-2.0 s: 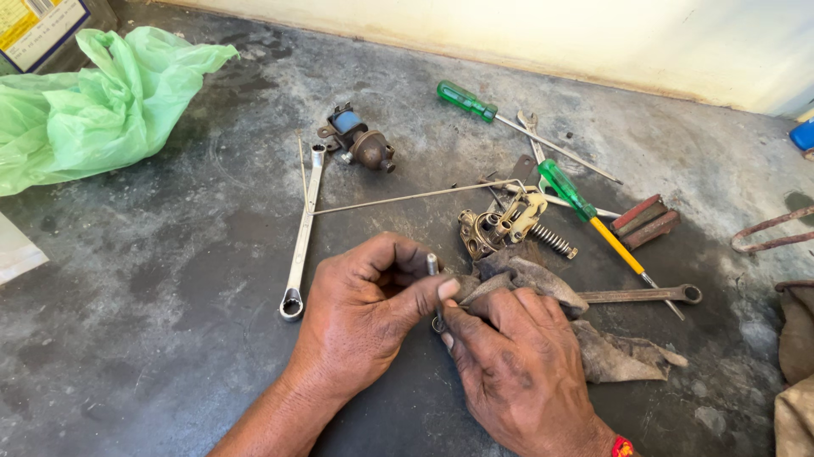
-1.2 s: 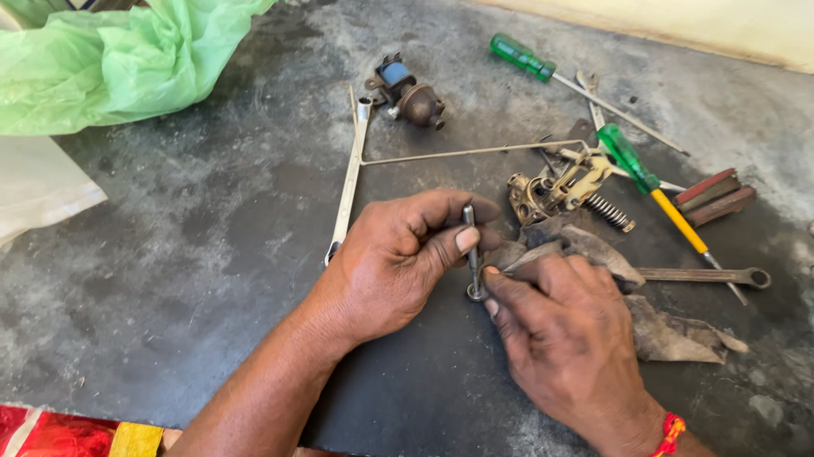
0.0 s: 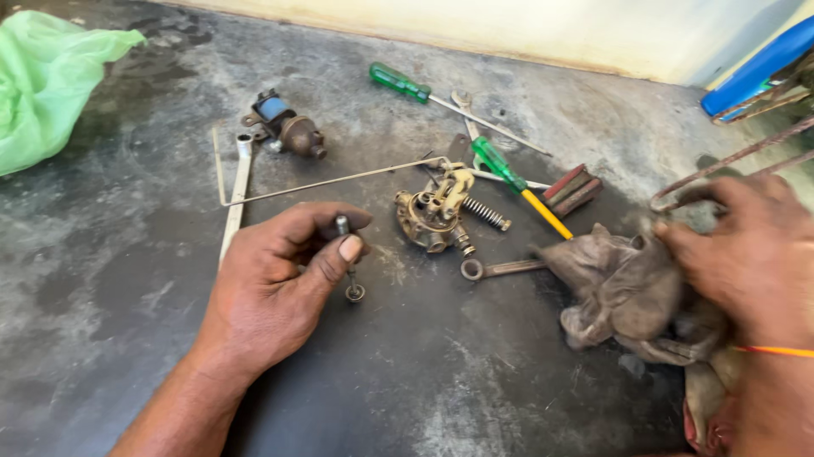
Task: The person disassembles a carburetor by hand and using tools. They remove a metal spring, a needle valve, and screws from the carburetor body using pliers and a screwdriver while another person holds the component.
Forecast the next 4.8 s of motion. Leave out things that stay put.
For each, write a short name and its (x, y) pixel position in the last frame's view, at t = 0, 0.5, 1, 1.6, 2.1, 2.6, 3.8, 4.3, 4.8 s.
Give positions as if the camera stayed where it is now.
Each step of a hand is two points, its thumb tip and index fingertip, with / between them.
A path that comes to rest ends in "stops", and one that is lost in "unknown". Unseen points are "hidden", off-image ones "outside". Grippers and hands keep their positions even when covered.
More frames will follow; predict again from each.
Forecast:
slim metal valve rod with round end: (348, 254) (366, 263) (355, 259) (357, 264) stops
dirty grey-brown rag: (636, 292) (614, 282) stops
folded reddish sandpaper: (571, 192) (600, 178) (383, 320) (357, 348) (358, 327) (379, 335) (375, 340) (353, 341) (365, 344)
left hand: (365, 246)/(367, 220) (377, 255)/(380, 225) (361, 267)/(374, 227) (364, 273)/(376, 236) (367, 272)/(375, 243) (372, 281)/(370, 257) (375, 282)/(374, 258) (381, 280)/(373, 260) (379, 274)/(368, 256)
right hand: (656, 214)/(693, 203) (573, 189)/(588, 178) (442, 299)/(431, 283) (414, 340)/(408, 325) (403, 323)/(400, 292) (414, 283)/(407, 262) (390, 279)/(385, 276) (377, 266)/(386, 288) (379, 272)/(391, 295)

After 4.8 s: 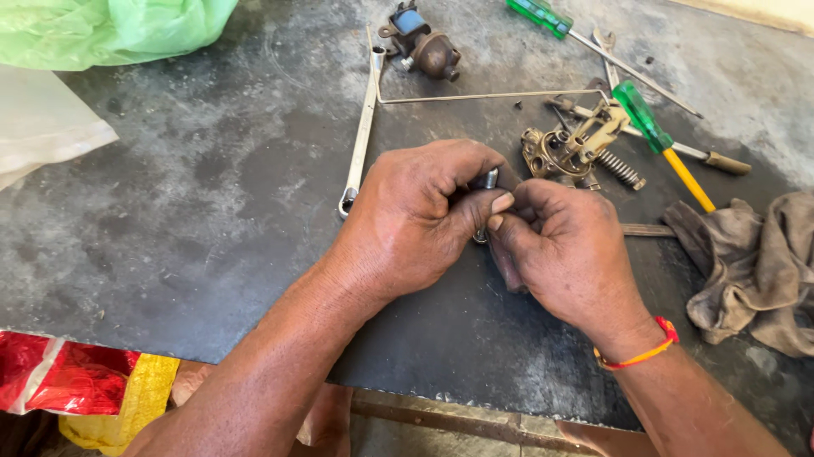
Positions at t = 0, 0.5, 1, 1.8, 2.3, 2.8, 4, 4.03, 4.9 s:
slim metal valve rod with round end: (488, 188) (482, 182) (485, 182) (470, 185) (483, 178) (492, 184) (493, 182) (493, 181) (495, 191)
folded reddish sandpaper: (506, 258) (498, 258) (502, 254) (507, 259) (510, 251) (507, 256) (599, 258) (597, 260) (528, 255)
left hand: (506, 199)/(498, 178) (506, 194)/(482, 180) (510, 196)/(469, 185) (491, 178)/(463, 172) (496, 191)/(491, 171) (513, 195)/(495, 175) (524, 196)/(498, 172) (524, 195)/(501, 171) (525, 193)/(521, 173)
right hand: (490, 204)/(497, 231) (495, 209)/(490, 223) (499, 206)/(494, 224) (497, 213)/(490, 220) (503, 213)/(495, 221) (506, 206)/(505, 226) (590, 211)/(571, 205) (590, 211)/(567, 203) (516, 225)/(506, 211)

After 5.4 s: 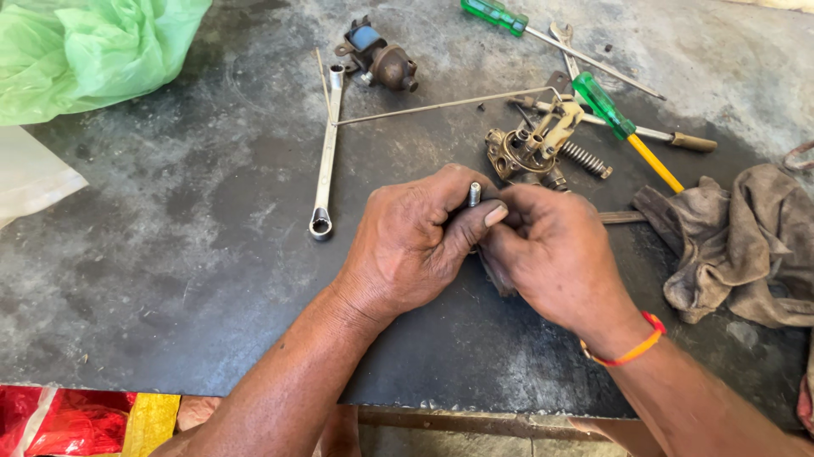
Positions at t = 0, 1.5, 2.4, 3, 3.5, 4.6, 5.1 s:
folded reddish sandpaper: (496, 267) (488, 268) (495, 269) (494, 272) (521, 284) (545, 229) (540, 233)
left hand: (503, 208)/(489, 199) (496, 204)/(469, 197) (495, 212)/(481, 189) (494, 209)/(474, 193) (490, 201)/(465, 188) (501, 216)/(485, 215) (504, 226)/(488, 224)
right hand: (483, 219)/(480, 226) (481, 228)/(482, 228) (485, 228)/(480, 217) (482, 223)/(481, 207) (509, 259)/(508, 233) (623, 200)/(544, 198) (565, 233)/(556, 210)

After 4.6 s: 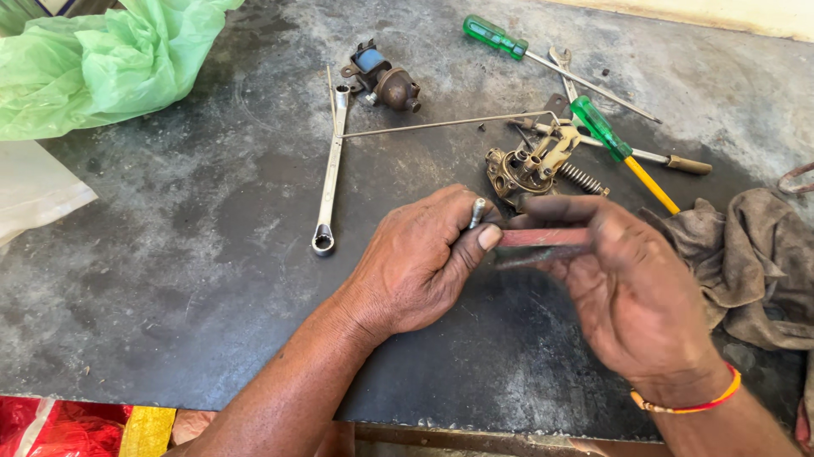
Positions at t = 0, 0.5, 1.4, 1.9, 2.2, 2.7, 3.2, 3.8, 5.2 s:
slim metal valve rod with round end: (476, 216) (484, 225) (462, 208) (475, 212) (476, 207) (471, 210) (472, 211) (461, 205) (469, 207)
folded reddish sandpaper: (541, 244) (536, 247) (506, 273) (489, 267) (485, 269) (489, 274) stops
left hand: (499, 231)/(484, 230) (502, 241)/(487, 238) (486, 211)/(492, 162) (491, 221)/(498, 180) (494, 219)/(494, 184) (492, 217)/(487, 190) (497, 222)/(488, 197) (487, 209)/(472, 189) (488, 216)/(476, 201)
right hand: (614, 217)/(539, 214) (559, 248)/(551, 226) (497, 249)/(491, 242) (478, 224)/(482, 229) (473, 221)/(474, 231) (475, 226)/(489, 249) (478, 226)/(489, 242) (479, 235)/(483, 244) (482, 237)/(485, 247)

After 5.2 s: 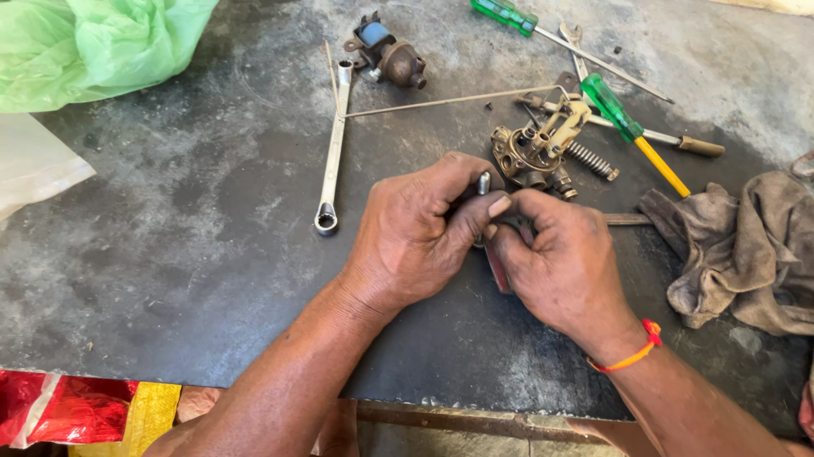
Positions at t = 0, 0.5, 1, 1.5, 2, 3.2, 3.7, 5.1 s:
slim metal valve rod with round end: (483, 189) (477, 187) (485, 193) (485, 196) (502, 206) (494, 204) (499, 207) (497, 197)
folded reddish sandpaper: (499, 263) (498, 257) (507, 272) (525, 265) (515, 273) (501, 269) (512, 277) (506, 269)
left hand: (504, 199)/(491, 182) (504, 196)/(481, 185) (512, 195)/(477, 189) (518, 208)/(494, 188) (523, 218)/(513, 192) (522, 219)/(501, 200) (525, 215)/(485, 202) (507, 215)/(491, 191)
right hand: (494, 221)/(497, 232) (495, 219)/(507, 231) (495, 221)/(498, 235) (520, 235)/(514, 230) (506, 236)/(502, 236) (502, 231)/(499, 234) (503, 239)/(491, 245) (499, 230)/(500, 236)

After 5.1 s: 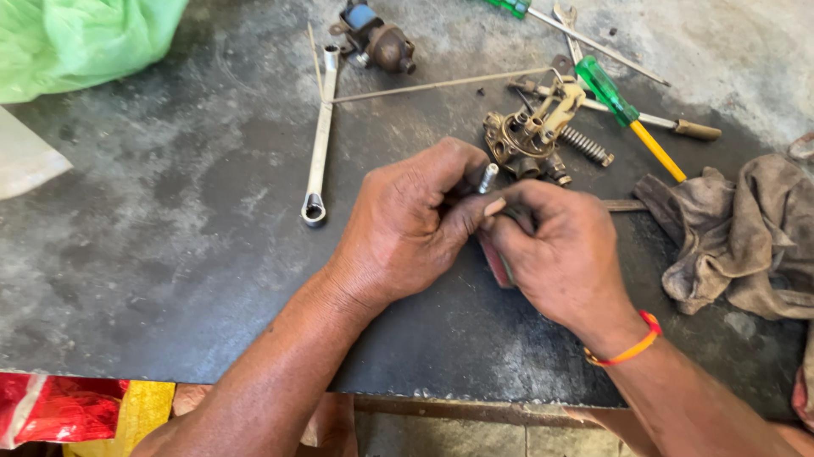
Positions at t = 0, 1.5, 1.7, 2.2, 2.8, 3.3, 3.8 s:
slim metal valve rod with round end: (486, 184) (485, 201) (483, 192) (461, 189) (464, 188) (459, 183) (459, 163)
dirty grey-brown rag: (731, 235) (731, 235) (731, 235) (731, 235) (731, 235) (731, 235) (703, 251)
folded reddish sandpaper: (496, 256) (502, 262) (497, 267) (514, 254) (496, 261) (518, 272) (521, 299)
left hand: (496, 202)/(479, 178) (490, 221)/(489, 186) (489, 217)/(482, 188) (488, 198)/(468, 186) (491, 193)/(454, 196) (487, 188)/(443, 191) (486, 150)/(457, 152)
right hand: (490, 218)/(491, 224) (488, 237)/(494, 225) (486, 237)/(488, 237) (503, 216)/(498, 215) (487, 224)/(489, 236) (501, 256)/(500, 260) (658, 218)/(689, 196)

